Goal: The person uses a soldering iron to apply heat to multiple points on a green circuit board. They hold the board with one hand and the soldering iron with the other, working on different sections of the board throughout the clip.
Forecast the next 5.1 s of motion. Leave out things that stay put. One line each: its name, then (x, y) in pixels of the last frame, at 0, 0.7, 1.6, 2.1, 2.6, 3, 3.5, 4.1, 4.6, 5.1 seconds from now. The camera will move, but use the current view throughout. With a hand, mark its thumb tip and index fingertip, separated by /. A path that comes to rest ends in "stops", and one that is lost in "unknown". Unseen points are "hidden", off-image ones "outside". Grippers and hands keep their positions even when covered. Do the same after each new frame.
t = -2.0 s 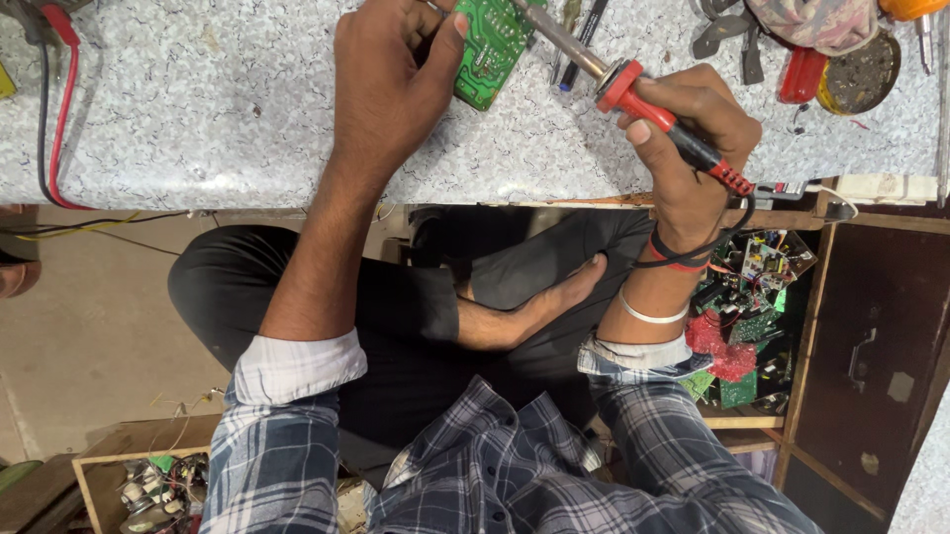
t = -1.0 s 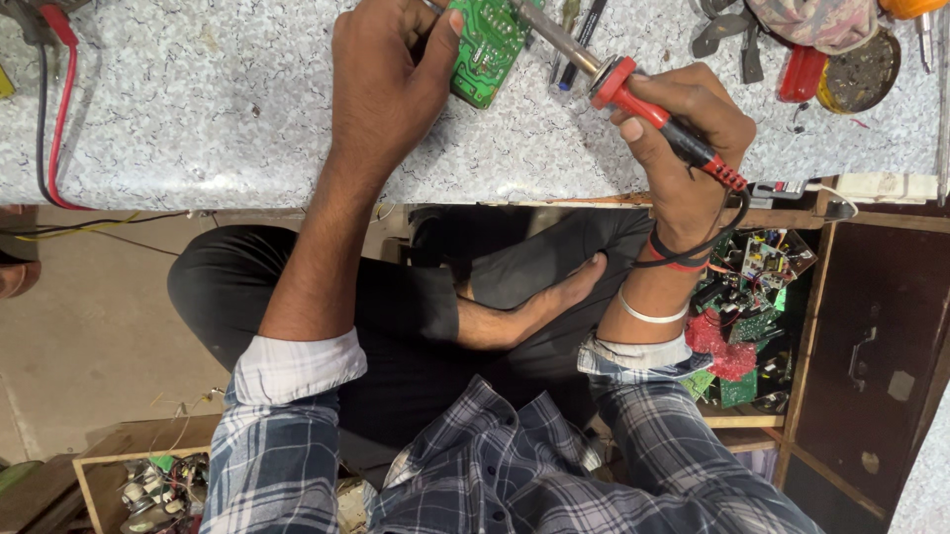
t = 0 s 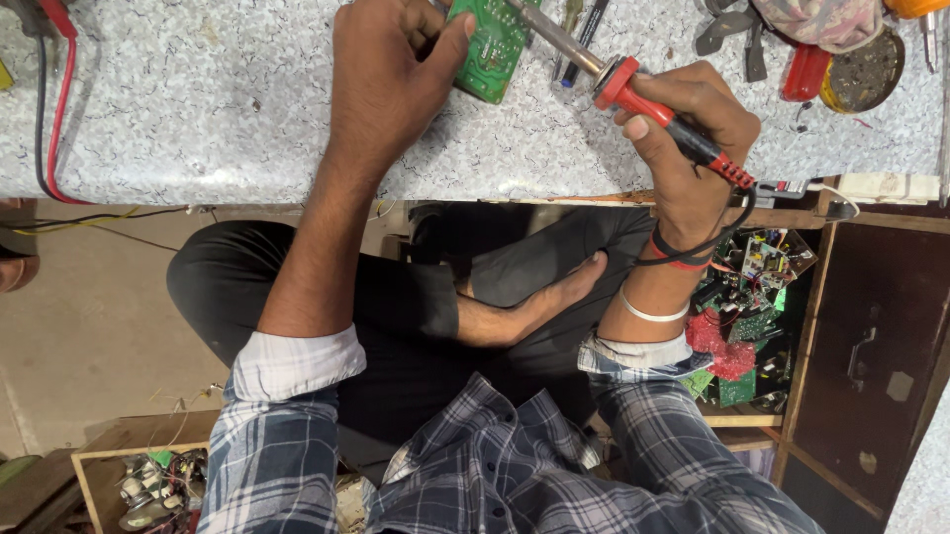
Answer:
left hand: (470, 19)/(440, 60) (497, 44)/outside (474, 25)/(461, 3) (473, 26)/(451, 11) (467, 30)/(443, 68) (456, 14)/(442, 12) (469, 22)/(447, 27) (454, 14)/(443, 33) (461, 19)/(457, 16) (463, 19)/(462, 22)
right hand: (624, 118)/(640, 86) (618, 123)/(637, 84) (617, 122)/(633, 80) (614, 124)/(627, 85) (612, 126)/(629, 86) (618, 125)/(630, 89) (642, 121)/(647, 89) (646, 127)/(649, 96) (642, 122)/(644, 88) (675, 98)/(654, 75)

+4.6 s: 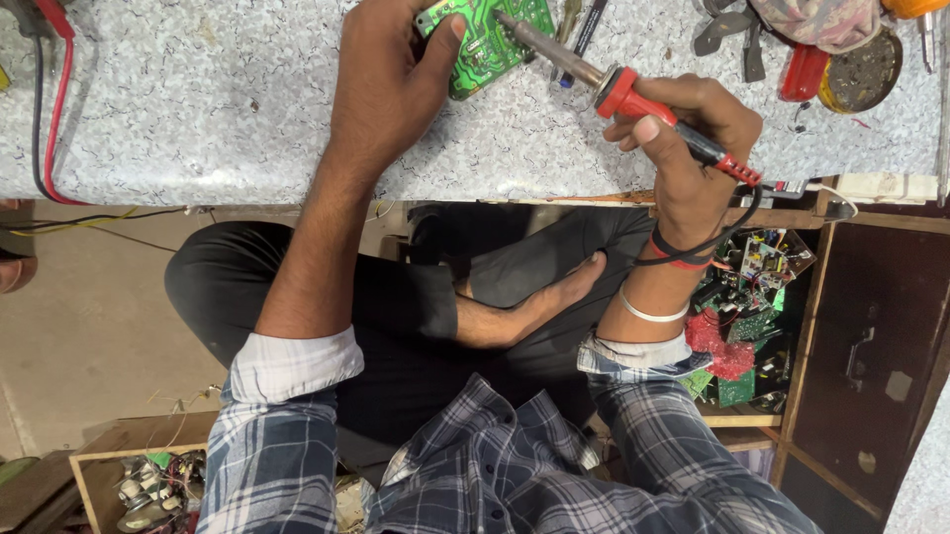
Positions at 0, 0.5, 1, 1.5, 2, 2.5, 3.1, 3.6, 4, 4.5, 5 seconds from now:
green circuit board: (485, 36) (489, 37) (497, 38) (493, 39) (492, 35) (493, 34) (501, 23) (502, 22) (486, 16) (489, 31) (482, 17)
red soldering iron: (628, 99) (640, 92) (647, 87) (642, 90) (633, 96) (655, 87) (639, 95) (642, 97) (625, 100) (624, 108) (618, 106)
left hand: (460, 20)/(457, 16) (462, 20)/(461, 23) (480, 34)/outside (473, 32)/outside (473, 31)/outside (473, 28)/outside (492, 79)/outside (498, 86)/outside (516, 95)/(481, 7) (480, 35)/(453, 17) (461, 20)/(442, 59)
right hand: (642, 122)/(643, 88) (674, 99)/(654, 75) (687, 88)/(663, 73) (669, 102)/(655, 76) (646, 118)/(647, 83) (683, 99)/(668, 73) (667, 113)/(655, 84) (665, 117)/(657, 87) (635, 120)/(638, 89) (638, 127)/(638, 96) (624, 130)/(632, 97)

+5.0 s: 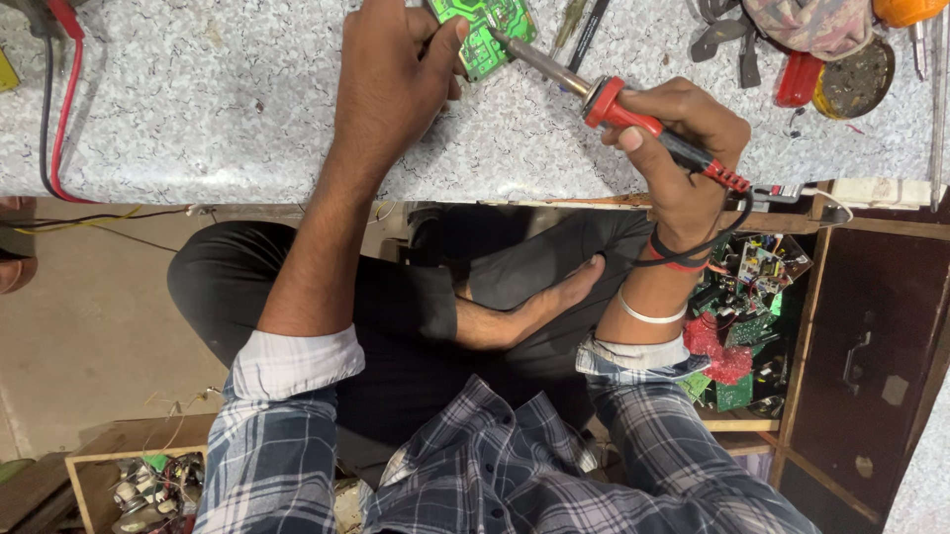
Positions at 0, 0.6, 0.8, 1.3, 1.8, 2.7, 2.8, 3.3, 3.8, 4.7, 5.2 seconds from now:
red soldering iron: (616, 110) (613, 110) (608, 112) (610, 112) (608, 113) (608, 111) (612, 109) (608, 123) stops
left hand: (463, 25)/(443, 63) (464, 23)/(443, 69) (463, 25)/(444, 65) (463, 23)/(444, 66) (463, 26)/(444, 65) (465, 24)/(444, 70) (465, 25)/(444, 71) (462, 24)/(445, 43) (465, 27)/(446, 63) (461, 26)/(441, 33) (465, 24)/(447, 38)
right hand: (622, 133)/(629, 101) (615, 135)/(624, 102) (609, 139)/(619, 105) (612, 136)/(621, 103) (612, 135)/(620, 104) (614, 133)/(621, 102) (614, 131)/(621, 100) (606, 149)/(619, 113) (598, 150)/(613, 114) stops

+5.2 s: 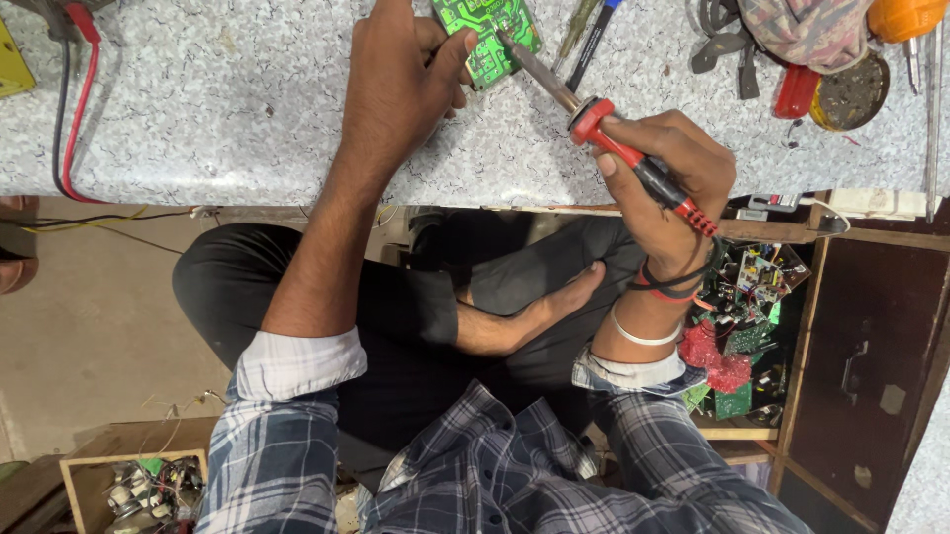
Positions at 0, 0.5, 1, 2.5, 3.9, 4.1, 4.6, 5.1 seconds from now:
left hand: (472, 34)/(454, 47) (473, 33)/(450, 32) (469, 35)/(447, 25) (467, 37)/outside (471, 32)/outside (467, 37)/outside (469, 37)/(447, 28) (468, 39)/(448, 53)

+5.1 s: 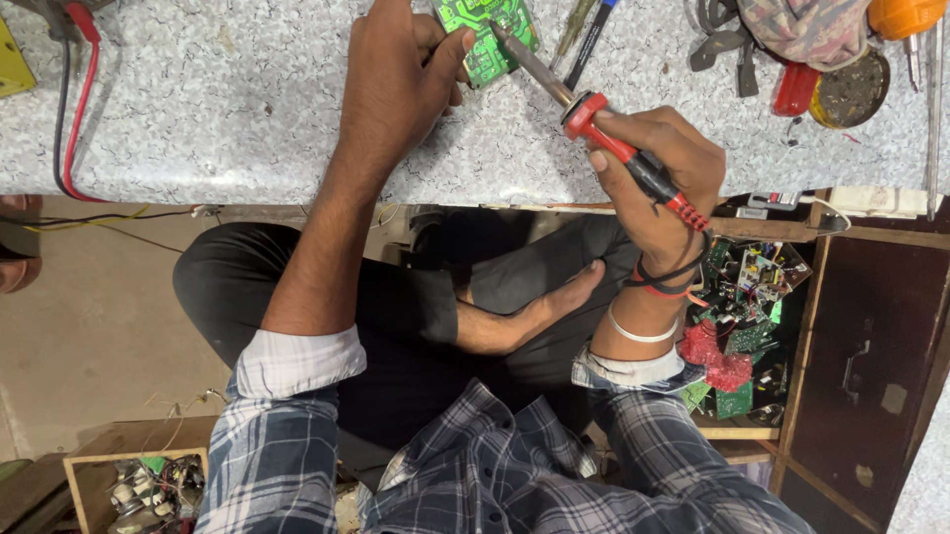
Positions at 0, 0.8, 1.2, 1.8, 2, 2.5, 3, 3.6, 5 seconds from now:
red soldering iron: (597, 126) (597, 132) (593, 129) (601, 136) (596, 131) (607, 136) (625, 118) stops
left hand: (466, 38)/(447, 52) (468, 35)/outside (473, 29)/outside (468, 34)/outside (469, 32)/outside (470, 32)/outside (472, 32)/(456, 14) (475, 34)/(450, 47) (478, 29)/(446, 31)
right hand: (592, 155)/(609, 120) (591, 161)/(608, 123) (591, 157)/(606, 122) (594, 164)/(610, 125) (592, 160)/(607, 124) (605, 157)/(617, 124) (634, 137)/(638, 106) (641, 140)/(641, 113) (620, 145)/(630, 113)

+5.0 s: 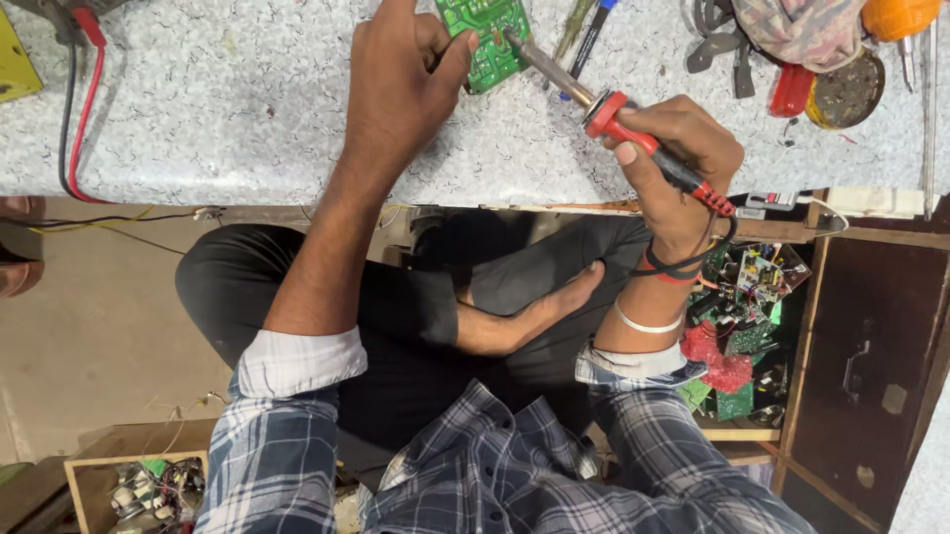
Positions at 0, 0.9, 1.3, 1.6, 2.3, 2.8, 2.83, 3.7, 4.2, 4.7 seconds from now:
red soldering iron: (617, 125) (615, 120) (611, 123) (612, 122) (610, 123) (640, 113) (643, 112) (642, 106) (638, 102) (635, 102)
left hand: (477, 32)/(446, 35) (467, 33)/outside (468, 31)/outside (470, 31)/outside (468, 30)/outside (470, 28)/outside (469, 29)/outside (474, 40)/(455, 5) (475, 41)/(451, 28) (478, 42)/(454, 9)
right hand: (618, 146)/(628, 114) (613, 144)/(624, 112) (613, 144)/(621, 114) (611, 143)/(621, 113) (611, 144)/(623, 112) (645, 135)/(651, 104) (648, 134)/(653, 104) (648, 129)/(656, 97) (640, 126)/(649, 92) (636, 123)/(647, 90)

